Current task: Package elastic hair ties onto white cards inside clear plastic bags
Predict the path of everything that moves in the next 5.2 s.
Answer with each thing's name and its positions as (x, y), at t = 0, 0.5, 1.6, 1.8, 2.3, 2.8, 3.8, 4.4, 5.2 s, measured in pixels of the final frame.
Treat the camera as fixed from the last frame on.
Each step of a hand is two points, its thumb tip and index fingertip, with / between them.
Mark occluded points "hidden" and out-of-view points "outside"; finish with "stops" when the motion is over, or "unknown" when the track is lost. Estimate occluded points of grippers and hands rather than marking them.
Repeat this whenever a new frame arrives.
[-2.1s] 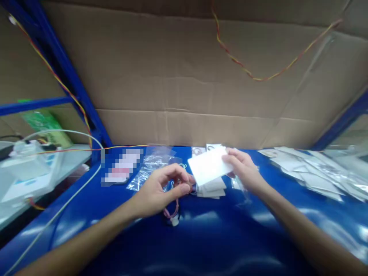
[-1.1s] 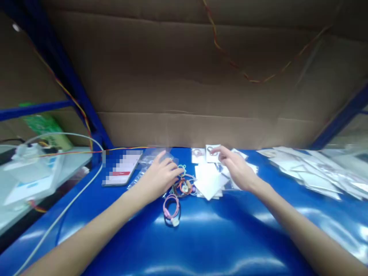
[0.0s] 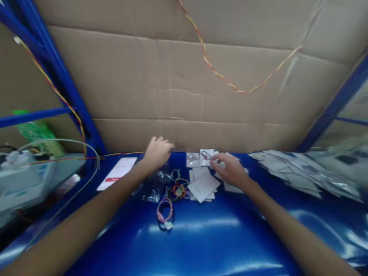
white card: (207, 157) (208, 157) (188, 182) (189, 181) (194, 179) (196, 180) (196, 181) (197, 167) (202, 166)
dark hair tie with red charm: (206, 156) (206, 155) (187, 185) (189, 185) (193, 182) (196, 182) (196, 183) (195, 170) (201, 169)
clear plastic bag: (207, 156) (208, 156) (187, 180) (188, 179) (194, 177) (196, 178) (196, 179) (195, 165) (198, 164)
left hand: (170, 152)/(172, 150) (190, 157)/(193, 154) (191, 185)/(181, 177) (191, 193)/(185, 179) (186, 182)/(190, 170) (186, 175)/(186, 176) (187, 174)/(191, 169) (180, 164)/(176, 168) (186, 173)/(181, 168)
right hand: (212, 162)/(211, 163) (213, 167)/(206, 157) (196, 181)/(194, 169) (196, 181)/(196, 177) (200, 174)/(200, 174) (201, 173)/(199, 172) (201, 173)/(199, 171) (203, 166)/(202, 163) (209, 160)/(208, 158)

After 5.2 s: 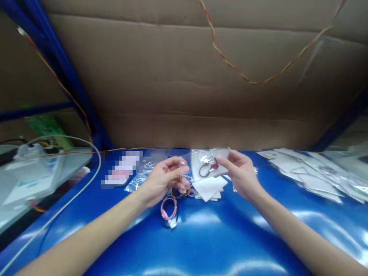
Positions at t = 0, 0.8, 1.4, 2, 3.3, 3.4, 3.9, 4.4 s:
white card: (209, 164) (203, 169) (195, 163) (204, 168) (203, 198) (207, 198) (215, 191) (216, 193)
dark hair tie with red charm: (208, 167) (197, 173) (191, 169) (189, 176) (178, 187) hidden hidden hidden
clear plastic bag: (206, 163) (207, 168) (218, 154) (234, 185) (243, 192) (240, 190) (241, 168) (211, 173)
left hand: (192, 170)/(186, 166) (193, 174)/(182, 175) (187, 168)/(173, 169) (192, 170)/(183, 163) (195, 189)/(198, 187) (200, 208)/(207, 196) (201, 193)/(210, 194) (204, 169)/(219, 172)
right hand: (217, 158)/(215, 155) (211, 165)/(210, 165) (229, 148)/(228, 150) (213, 164)/(221, 175) (223, 168)/(213, 166) (224, 169)/(214, 166) (241, 151)/(235, 146) (219, 159)/(219, 151)

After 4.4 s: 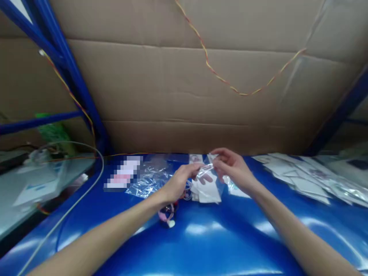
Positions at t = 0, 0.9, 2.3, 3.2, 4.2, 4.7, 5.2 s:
clear plastic bag: (206, 175) (179, 160) hidden hidden hidden hidden hidden
white card: (195, 159) (192, 162) (199, 178) (207, 176) (202, 167) (197, 166) (192, 166)
clear plastic bag: (195, 158) (192, 161) (196, 177) (207, 175) (200, 166) (196, 166) (194, 165)
left hand: (199, 171)/(213, 174) (182, 162)/(183, 151) (187, 175)/(188, 166) (189, 190)/(197, 181) (184, 169)/(187, 172) (183, 167)/(182, 170) (183, 166)/(186, 167)
right hand: (213, 162)/(212, 155) (188, 161)/(188, 154) (200, 177)/(200, 172) (207, 166)/(206, 169) (209, 166)/(208, 163) (210, 163)/(210, 162) (208, 167)/(207, 160)

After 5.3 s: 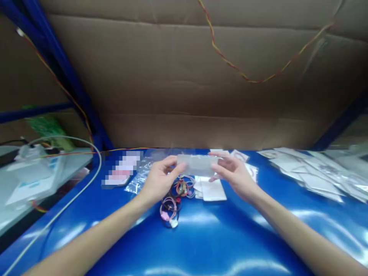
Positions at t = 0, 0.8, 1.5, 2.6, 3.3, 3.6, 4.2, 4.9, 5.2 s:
white card: (197, 165) (191, 165) (171, 152) (212, 159) (200, 170) stops
clear plastic bag: (199, 165) (197, 165) (222, 146) (173, 157) (194, 188) (198, 190) (174, 146) (181, 154) (181, 154)
white card: hidden hidden (242, 186) (242, 186) (242, 186) (242, 186) (242, 186) (247, 183) (246, 172)
blue hair tie: hidden hidden (239, 182) (239, 182) (239, 182) (239, 182) (239, 182) (246, 181) (245, 171)
clear plastic bag: hidden hidden (242, 187) (242, 187) (242, 187) (242, 187) (242, 187) (247, 185) (247, 174)
left hand: (187, 164)/(190, 165) (189, 167)/(181, 167) (172, 151)/(167, 147) (179, 159)/(173, 156) (184, 187)/(189, 187) (193, 187)/(188, 189) (164, 149)/(160, 157) (173, 149)/(161, 152) (181, 160)/(175, 159)
right hand: (212, 165)/(209, 156) (209, 166)/(208, 166) (227, 150)/(227, 154) (226, 167)/(222, 167) (225, 156)/(221, 161) (210, 167)/(205, 170) (225, 153)/(223, 148) (233, 174)/(237, 165) (237, 162)/(237, 156)

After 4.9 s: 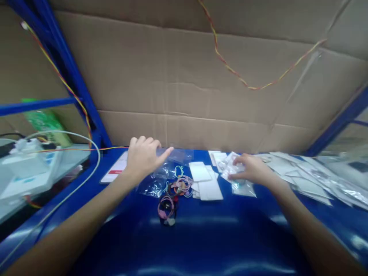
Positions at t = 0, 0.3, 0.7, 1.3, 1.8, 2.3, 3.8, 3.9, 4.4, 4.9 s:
white card: (243, 185) (243, 174) (245, 176) (204, 169) (205, 177) (210, 185) (198, 168) stops
blue hair tie: (242, 183) (242, 173) (246, 176) (202, 169) (204, 177) (209, 184) (197, 168) stops
clear plastic bag: (243, 186) (243, 175) (245, 178) (204, 169) (205, 177) (210, 185) (203, 168) stops
left hand: (173, 149)/(161, 151) (181, 160)/(175, 159) (183, 170)/(183, 168) (189, 168)/(193, 164) (198, 178)/(198, 175) (203, 181)/(202, 178) (193, 168)/(188, 168) stops
right hand: (230, 176)/(234, 167) (234, 164)/(234, 158) (236, 159)/(226, 156) (215, 166)/(218, 161) (212, 185)/(213, 177) (216, 186)/(220, 181) (225, 163)/(227, 165) (225, 163)/(226, 166) (218, 166)/(215, 164) (213, 169)/(221, 171)

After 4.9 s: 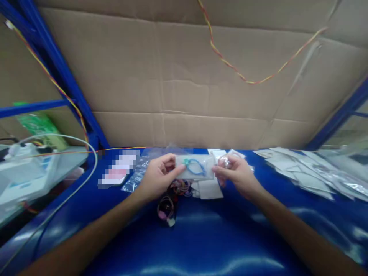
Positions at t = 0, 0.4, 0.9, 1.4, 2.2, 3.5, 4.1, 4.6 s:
white card: (195, 167) (196, 168) (203, 164) (209, 167) (212, 169) (224, 160) (191, 173) (212, 160)
blue hair tie: (194, 166) (195, 168) (200, 164) (204, 168) (197, 167) (209, 162) (183, 203) (183, 203)
clear plastic bag: (199, 167) (200, 168) (201, 164) (195, 165) (181, 158) (169, 150) (162, 145) (163, 145)
left hand: (190, 166)/(186, 166) (190, 168)/(188, 165) (186, 165)/(184, 162) (186, 164)/(178, 165) (179, 159)/(170, 158) (167, 150)/(159, 149) (160, 147)/(160, 141) (160, 147)/(159, 142)
right hand: (212, 168)/(220, 170) (210, 168)/(218, 176) (216, 161)/(220, 167) (212, 165)/(211, 161) (210, 173)/(208, 166) (216, 162)/(220, 160) (189, 175)/(188, 171) (216, 158)/(221, 156)

